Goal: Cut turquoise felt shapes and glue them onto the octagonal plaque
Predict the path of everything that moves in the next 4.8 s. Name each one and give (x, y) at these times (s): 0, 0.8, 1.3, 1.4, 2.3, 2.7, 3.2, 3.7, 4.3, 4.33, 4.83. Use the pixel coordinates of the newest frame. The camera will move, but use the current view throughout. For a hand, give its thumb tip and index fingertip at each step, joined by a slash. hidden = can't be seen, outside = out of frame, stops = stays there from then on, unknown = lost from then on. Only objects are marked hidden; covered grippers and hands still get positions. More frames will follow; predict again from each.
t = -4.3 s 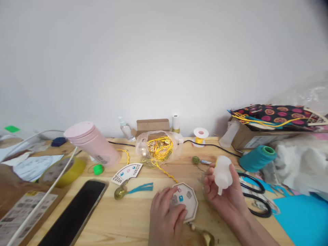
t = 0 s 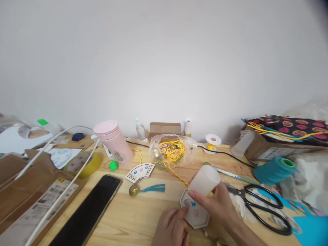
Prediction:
white plastic glue bottle: (203, 182) (201, 190) (206, 184) (204, 186) (211, 180) (223, 174) (224, 173) (225, 173) (229, 171) (231, 170) (239, 168)
right hand: (189, 189)/(193, 188) (185, 198)/(191, 194) (190, 189)/(196, 187) (188, 193)/(195, 193) (197, 185)/(200, 182) (222, 169)/(216, 169) (221, 167)/(216, 169) (222, 167)/(217, 168) (231, 164)/(222, 165) (235, 163)/(224, 164) (245, 161)/(233, 161)

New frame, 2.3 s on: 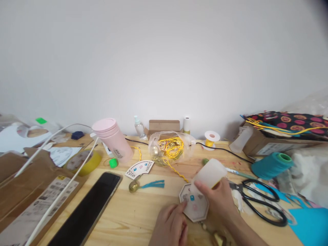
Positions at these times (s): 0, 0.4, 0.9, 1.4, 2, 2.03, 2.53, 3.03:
white plastic glue bottle: (209, 176) (221, 169) (222, 169) (222, 168) (226, 166) (229, 166) (236, 164) (236, 162)
left hand: (179, 224)/(186, 217) (182, 201)/(185, 203) (182, 197)/(184, 197) (179, 208)/(187, 196) (174, 204)/(175, 188) (173, 203)/(172, 186) (174, 148)/(173, 147) (179, 145)/(179, 141)
right hand: (195, 180)/(198, 177) (219, 164)/(214, 165) (219, 163)/(214, 164) (220, 163)/(215, 164) (229, 160)/(220, 161) (232, 159)/(222, 160) (243, 156)/(230, 157) (240, 155)/(229, 156)

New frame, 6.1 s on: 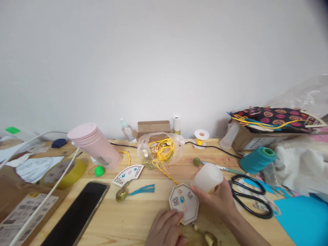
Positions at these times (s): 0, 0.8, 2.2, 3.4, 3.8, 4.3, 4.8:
white plastic glue bottle: (207, 179) (222, 166) (224, 164) (223, 166) (219, 168) (218, 172) (281, 173)
left hand: (180, 232)/(179, 234) (179, 225)/(179, 227) (183, 191)/(188, 186) (164, 155)/(161, 157) (161, 141)/(161, 140) (161, 140)/(160, 138) (162, 141)/(160, 137)
right hand: (192, 184)/(199, 179) (220, 159)/(214, 162) (225, 158)/(217, 159) (223, 160)/(216, 160) (217, 162)/(212, 161) (215, 167)/(211, 165) (298, 166)/(270, 160)

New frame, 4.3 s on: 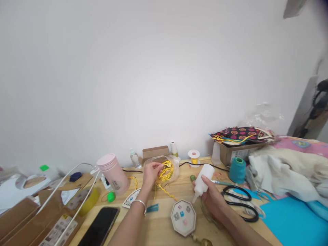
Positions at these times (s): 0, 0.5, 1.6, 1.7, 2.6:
white plastic glue bottle: (203, 180) (235, 172) (217, 176) (217, 177) (215, 173)
right hand: (200, 176)/(199, 176) (240, 165)/(229, 165) (216, 168)/(212, 170) (215, 168)/(211, 171) (212, 164)/(206, 169)

